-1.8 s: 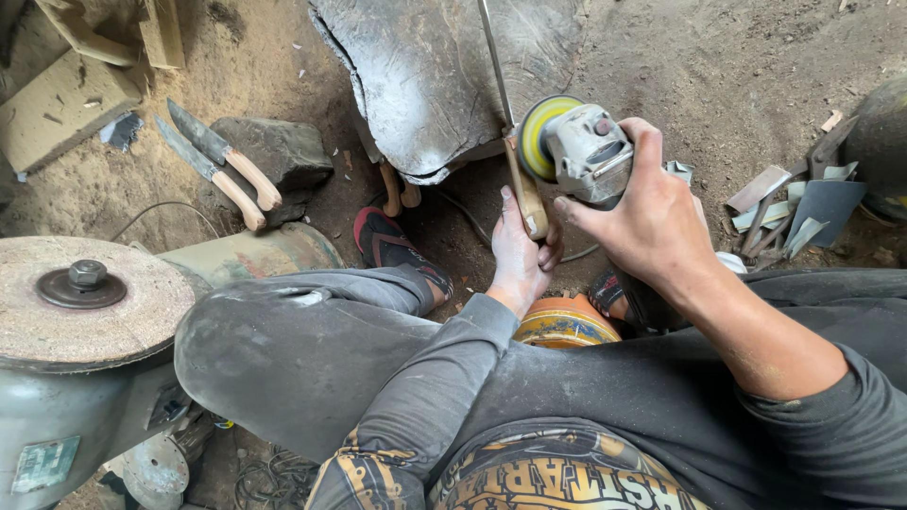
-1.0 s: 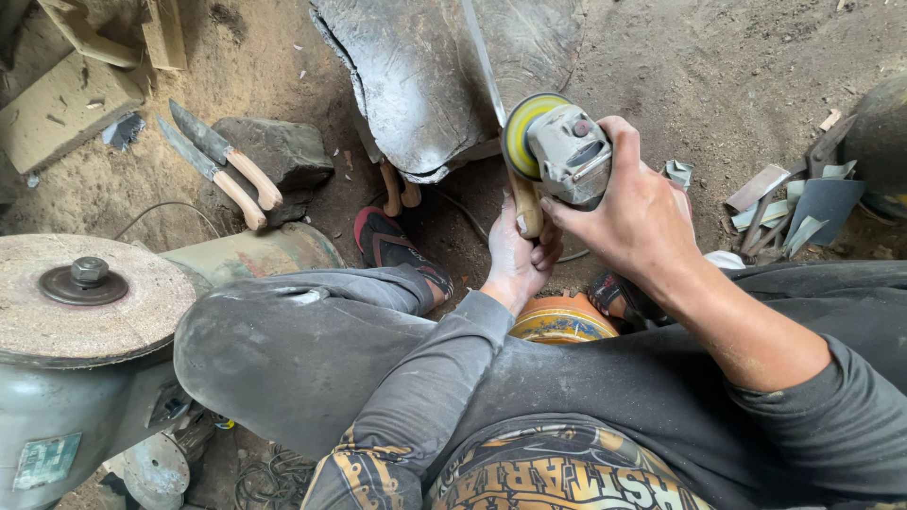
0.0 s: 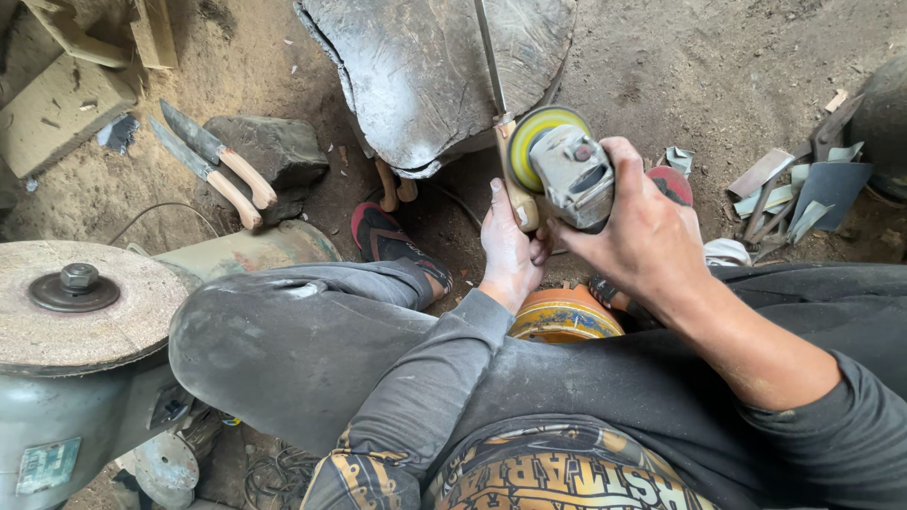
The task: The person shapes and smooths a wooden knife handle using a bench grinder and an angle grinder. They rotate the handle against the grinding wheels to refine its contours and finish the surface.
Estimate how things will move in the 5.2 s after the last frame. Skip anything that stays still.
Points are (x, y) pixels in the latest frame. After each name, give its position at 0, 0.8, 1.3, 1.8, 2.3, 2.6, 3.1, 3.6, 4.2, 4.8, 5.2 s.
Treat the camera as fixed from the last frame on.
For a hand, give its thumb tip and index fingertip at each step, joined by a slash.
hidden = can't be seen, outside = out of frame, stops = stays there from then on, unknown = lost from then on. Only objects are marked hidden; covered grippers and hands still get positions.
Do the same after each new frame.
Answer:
angle grinder with yellow disc: (572, 174) (572, 173) (576, 149) (564, 183) (566, 191) (565, 173) (563, 189) (565, 176) (582, 141) (567, 150) (576, 166)
left hand: (491, 184)/(526, 197) (492, 184)/(530, 199) (495, 182)/(527, 216) (503, 187)/(522, 222) (504, 192)/(534, 200) (509, 192)/(532, 204) (502, 187)/(530, 211) (498, 182)/(525, 203) (505, 186)/(526, 201) (509, 187)/(533, 206) (496, 185)/(532, 199)
right hand: (557, 230)/(611, 143) (554, 224)/(610, 139) (552, 199)/(616, 115) (545, 235)/(598, 145) (547, 242)/(602, 153) (544, 218)/(600, 137) (547, 241)/(598, 152) (549, 229)/(601, 138) (558, 193)/(624, 107) (545, 200)/(609, 110) (551, 218)/(610, 136)

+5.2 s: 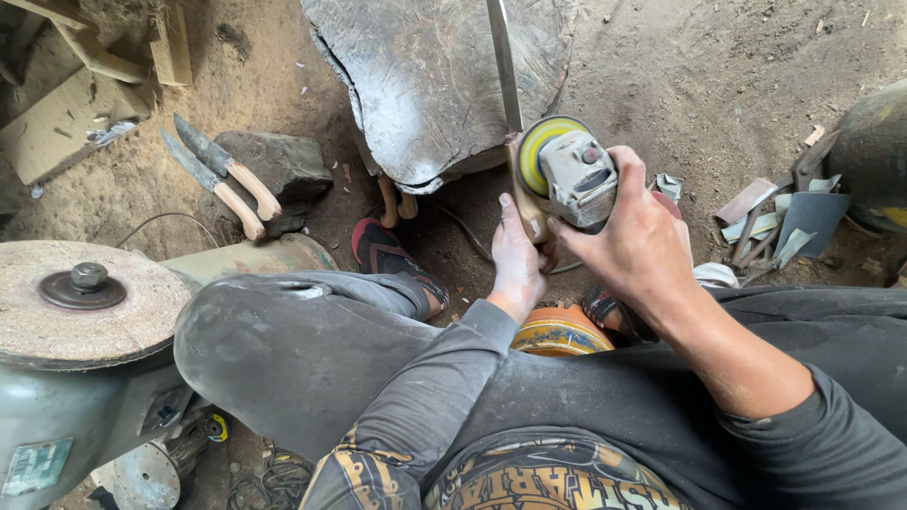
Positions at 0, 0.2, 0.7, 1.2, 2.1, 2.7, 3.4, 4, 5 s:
angle grinder with yellow disc: (578, 178) (572, 188) (589, 175) (584, 178) (574, 192) (585, 177) (582, 164) (588, 159) (589, 166)
left hand: (500, 196)/(534, 212) (497, 196)/(532, 200) (496, 194)/(529, 202) (498, 195)/(533, 214) (503, 194)/(534, 218) (501, 192)/(531, 209) (508, 195)/(538, 220) (522, 199)/(541, 213) (507, 196)/(544, 225)
right hand: (554, 227)/(611, 151) (551, 233)/(608, 156) (562, 225)/(617, 152) (558, 223)/(623, 147) (556, 241)/(612, 163) (567, 227)/(620, 146) (559, 213)/(626, 140) (561, 203)/(633, 130) (563, 212)/(633, 137)

